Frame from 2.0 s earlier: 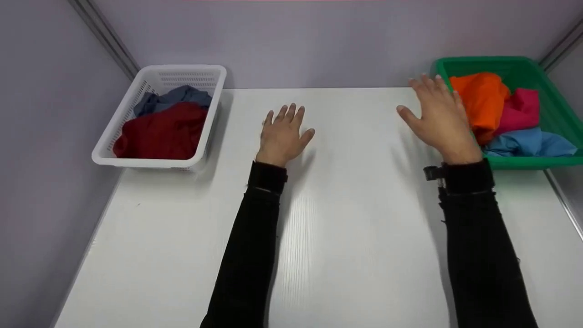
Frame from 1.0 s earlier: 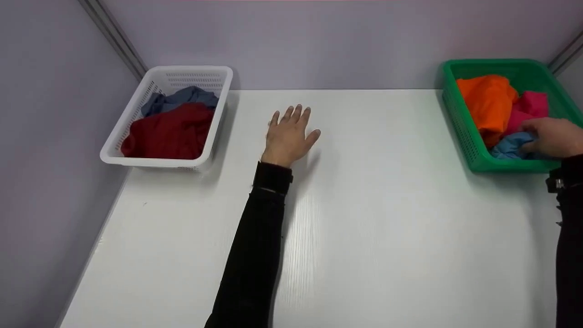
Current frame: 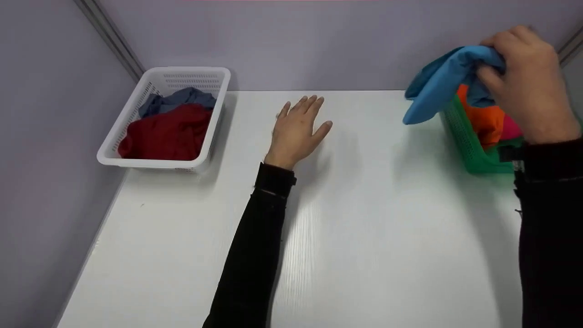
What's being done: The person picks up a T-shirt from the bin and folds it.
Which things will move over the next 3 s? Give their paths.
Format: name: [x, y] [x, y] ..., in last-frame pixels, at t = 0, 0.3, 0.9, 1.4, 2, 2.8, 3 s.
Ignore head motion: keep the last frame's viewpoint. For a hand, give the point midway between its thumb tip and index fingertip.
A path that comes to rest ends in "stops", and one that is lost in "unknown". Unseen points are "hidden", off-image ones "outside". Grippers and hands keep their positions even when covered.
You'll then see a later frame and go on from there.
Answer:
light blue T-shirt: [451, 80] [390, 108] [345, 164] [342, 170] [363, 146] [341, 134] [332, 127]
left hand: [325, 110] [348, 107] [336, 106] [328, 99] [348, 104] [321, 90] [315, 85]
right hand: [483, 54] [412, 86] [371, 109] [358, 138] [373, 83] [372, 111] [359, 139]

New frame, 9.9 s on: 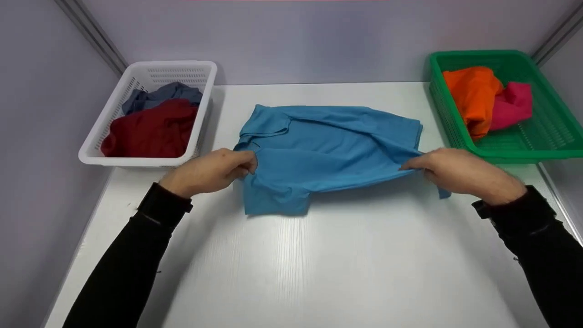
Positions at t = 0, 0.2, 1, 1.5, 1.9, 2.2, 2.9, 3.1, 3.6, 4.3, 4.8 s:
light blue T-shirt: [332, 153] [330, 160] [329, 164] [329, 164] [329, 170] [329, 170] [330, 169] [328, 181] [329, 186] stops
left hand: [248, 173] [247, 189] [295, 202] [290, 204] [292, 202] [309, 167] [305, 169] [302, 180] [292, 166] [268, 111] [276, 89]
right hand: [412, 171] [406, 191] [391, 181] [393, 176] [393, 179] [373, 159] [369, 157] unknown

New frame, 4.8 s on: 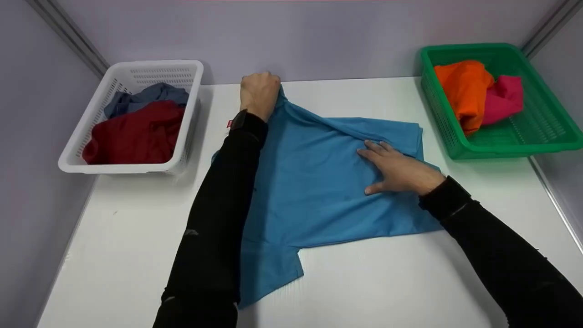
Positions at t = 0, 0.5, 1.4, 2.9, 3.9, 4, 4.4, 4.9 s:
light blue T-shirt: [324, 185] [325, 185] [328, 185] [323, 183] [326, 179] [326, 179] [326, 176] [324, 168]
left hand: [265, 88] [277, 96] [295, 139] [294, 141] [257, 122] [257, 122] [258, 121] [263, 133]

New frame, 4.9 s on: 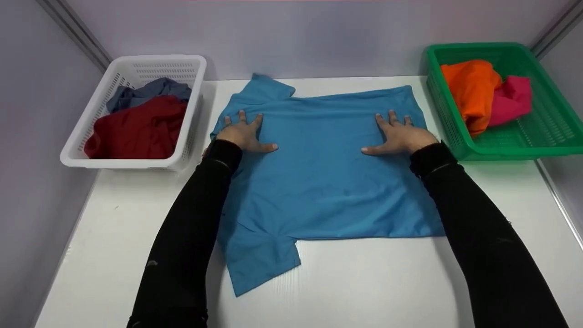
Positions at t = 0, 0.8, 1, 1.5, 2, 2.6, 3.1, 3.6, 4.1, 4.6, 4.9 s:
light blue T-shirt: [326, 167] [323, 149] [322, 151] [322, 151] [322, 151] [321, 150] [320, 143] [320, 133] stops
left hand: [266, 130] [263, 117] [268, 120] [258, 157] [255, 214] [255, 241] [247, 191] [249, 147] [254, 132] [256, 132] [256, 123]
right hand: [370, 133] [367, 120] [372, 123] [391, 156] [408, 195] [410, 210] [413, 180] [416, 154] [414, 145] [405, 132] [398, 131]

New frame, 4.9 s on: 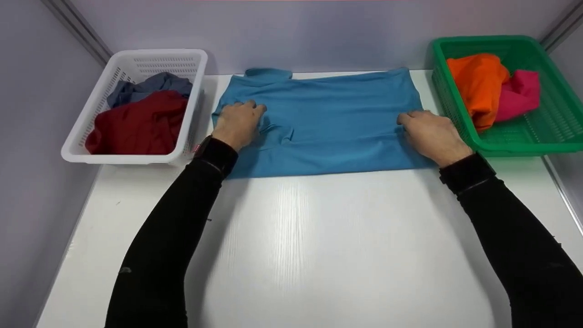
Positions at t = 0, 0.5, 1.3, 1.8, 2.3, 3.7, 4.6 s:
light blue T-shirt: [324, 125] [324, 126] [325, 146] [325, 163] [325, 164] [333, 181] [333, 166]
left hand: [258, 119] [271, 117] [275, 150] [271, 162] [293, 138] [270, 107] [261, 82]
right hand: [403, 127] [378, 135] [380, 158] [380, 167] [364, 136] [386, 119] [394, 107]

